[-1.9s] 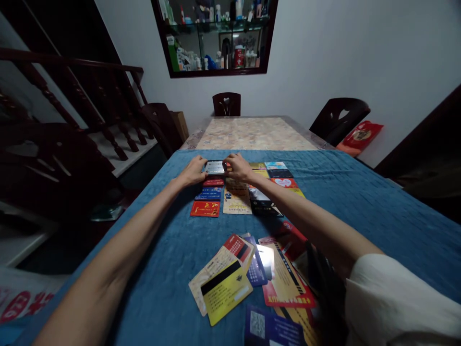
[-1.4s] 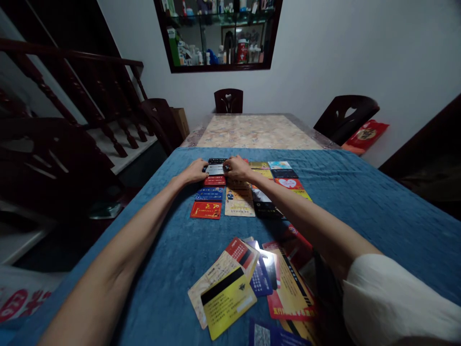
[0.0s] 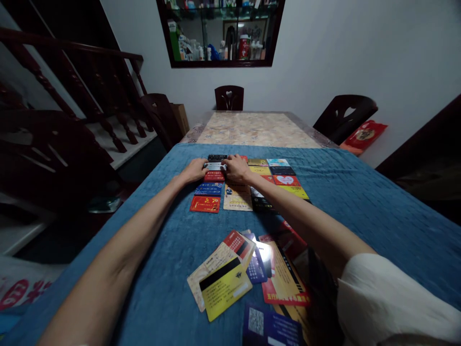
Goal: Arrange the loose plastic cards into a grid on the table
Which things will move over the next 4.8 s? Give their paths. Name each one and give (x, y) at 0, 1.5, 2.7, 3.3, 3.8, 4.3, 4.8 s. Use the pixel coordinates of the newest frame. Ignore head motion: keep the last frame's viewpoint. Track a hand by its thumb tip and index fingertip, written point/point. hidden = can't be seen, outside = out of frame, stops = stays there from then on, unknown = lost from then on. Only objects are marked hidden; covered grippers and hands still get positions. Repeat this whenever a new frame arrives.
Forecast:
yellow card with black stripe: (225, 287) (225, 287) (233, 266) (234, 261) (239, 247) (237, 239) (238, 237)
left hand: (207, 170)/(210, 168) (221, 223)/(229, 225) (233, 278)/(235, 251) (233, 269)/(223, 267) (227, 249)/(227, 252) (219, 240)/(226, 241) (219, 239)/(227, 239)
right hand: (224, 170)/(221, 166) (237, 290)/(226, 269) (240, 277)/(233, 247) (243, 272)/(240, 255) (252, 239)/(240, 240) (254, 235)/(243, 230) (253, 236)/(251, 236)

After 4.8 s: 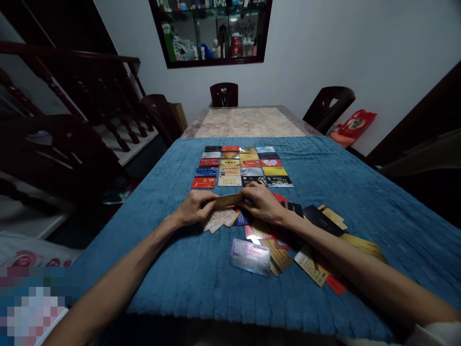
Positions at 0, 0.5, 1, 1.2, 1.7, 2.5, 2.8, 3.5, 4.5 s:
yellow card with black stripe: (228, 201) (228, 196) (233, 198) (232, 200) (228, 202) (225, 204) (225, 202) (223, 199) (199, 195)
left hand: (213, 203)/(220, 204) (214, 203)/(221, 204) (218, 205)/(224, 206) (216, 205)/(221, 204) (221, 205)/(224, 208) (214, 208)/(215, 212) (214, 205)/(216, 206) (210, 201)/(214, 198) (195, 201)/(196, 190)
right hand: (240, 202)/(239, 202) (241, 194)/(238, 195) (238, 193)/(233, 194) (236, 196)/(232, 196) (230, 202)/(227, 200) (234, 201)/(231, 199) (233, 204)/(229, 196) (234, 202)/(229, 194) (209, 204)/(210, 191)

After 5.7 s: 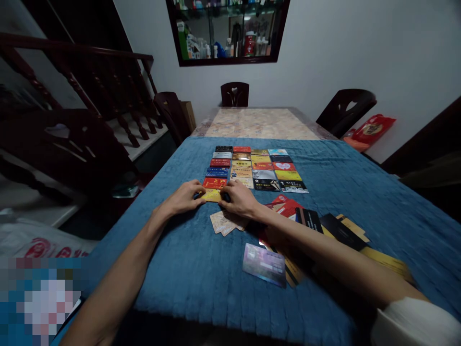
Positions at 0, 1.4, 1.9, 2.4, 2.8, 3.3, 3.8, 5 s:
beige printed card: (225, 223) (225, 223) (238, 226) (238, 227) (238, 226) (237, 215) (237, 209) (238, 204)
left hand: (205, 199)/(206, 197) (229, 227)/(229, 216) (232, 236)/(231, 225) (234, 238)/(232, 229) (233, 236)/(232, 229) (225, 220)/(230, 223) (223, 213)/(234, 211) (223, 203)/(229, 204)
right hand: (219, 201)/(222, 198) (240, 226)/(235, 207) (243, 235)/(241, 214) (246, 235)/(240, 229) (248, 232)/(243, 231) (247, 212)/(239, 212) (249, 206)/(241, 204) (248, 206)/(244, 196)

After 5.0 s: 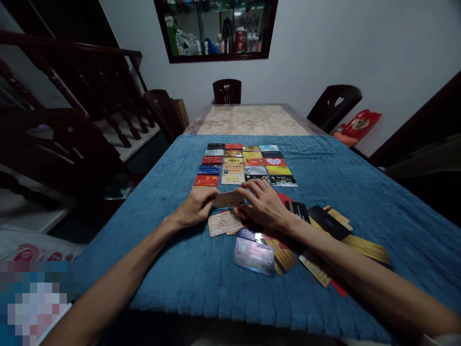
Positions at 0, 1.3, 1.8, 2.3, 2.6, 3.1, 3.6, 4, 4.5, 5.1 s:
beige printed card: (228, 200) (234, 178) (234, 176) (235, 177) (235, 176) (235, 176) (236, 176) (241, 176) stops
left hand: (214, 200)/(220, 201) (225, 188)/(229, 175) (227, 183)/(226, 182) (227, 185)/(227, 185) (228, 184)/(228, 183) (228, 182)/(229, 182) (228, 182)/(229, 182) (233, 183)/(235, 183) (242, 192)/(244, 189) (255, 202)/(256, 198)
right hand: (238, 202)/(234, 192) (242, 189)/(237, 174) (241, 184)/(240, 175) (240, 186)/(241, 181) (240, 185)/(240, 181) (241, 183)/(240, 181) (242, 182)/(241, 180) (255, 185)/(250, 182) (257, 197)/(252, 195) (266, 196)/(261, 193)

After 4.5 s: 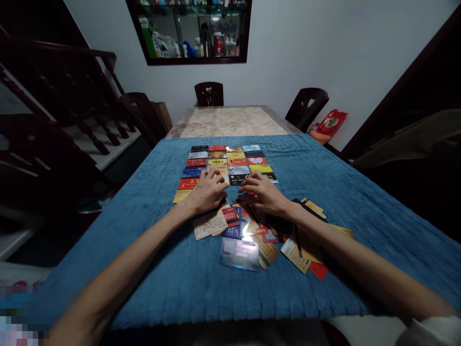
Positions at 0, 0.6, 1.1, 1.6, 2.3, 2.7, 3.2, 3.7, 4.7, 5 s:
black card: (280, 218) (280, 218) (280, 218) (280, 218) (276, 213) (277, 210) (277, 207) (272, 198) (272, 190) (274, 191)
left hand: (226, 193)/(228, 190) (239, 201)/(240, 198) (252, 201)/(251, 199) (282, 228)/(280, 219) (264, 218)/(266, 211) (267, 221)/(264, 211) (261, 209)/(256, 216) (253, 198)/(250, 209) (251, 200)/(256, 205) (250, 191)/(261, 191)
right hand: (240, 197)/(236, 195) (249, 195)/(244, 193) (261, 194)/(257, 192) (272, 196)/(265, 195) (280, 209)/(267, 204) (277, 218)/(266, 204) (277, 212)/(269, 207) (276, 200)/(275, 202) (277, 182)/(271, 178) (276, 183)/(264, 178)

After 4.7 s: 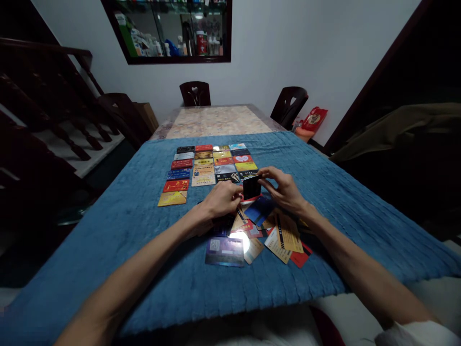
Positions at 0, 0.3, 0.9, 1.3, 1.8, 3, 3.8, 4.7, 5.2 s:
black card: (251, 187) (253, 188) (247, 189) (242, 185) (239, 180) (204, 156) (186, 148) stops
left hand: (236, 198)/(241, 203) (234, 190)/(245, 189) (237, 189)/(241, 191) (230, 183)/(232, 185) (225, 179)/(227, 181) (194, 165)/(200, 153) (178, 154)/(182, 149) (177, 155)/(183, 154) unknown
right hand: (259, 180)/(253, 176) (258, 180)/(247, 176) (249, 187)/(243, 183) (247, 191)/(243, 178) (248, 187)/(246, 171) (213, 164)/(209, 151) (195, 152)/(190, 146) (194, 153)/(191, 150) (202, 153)/(199, 148)

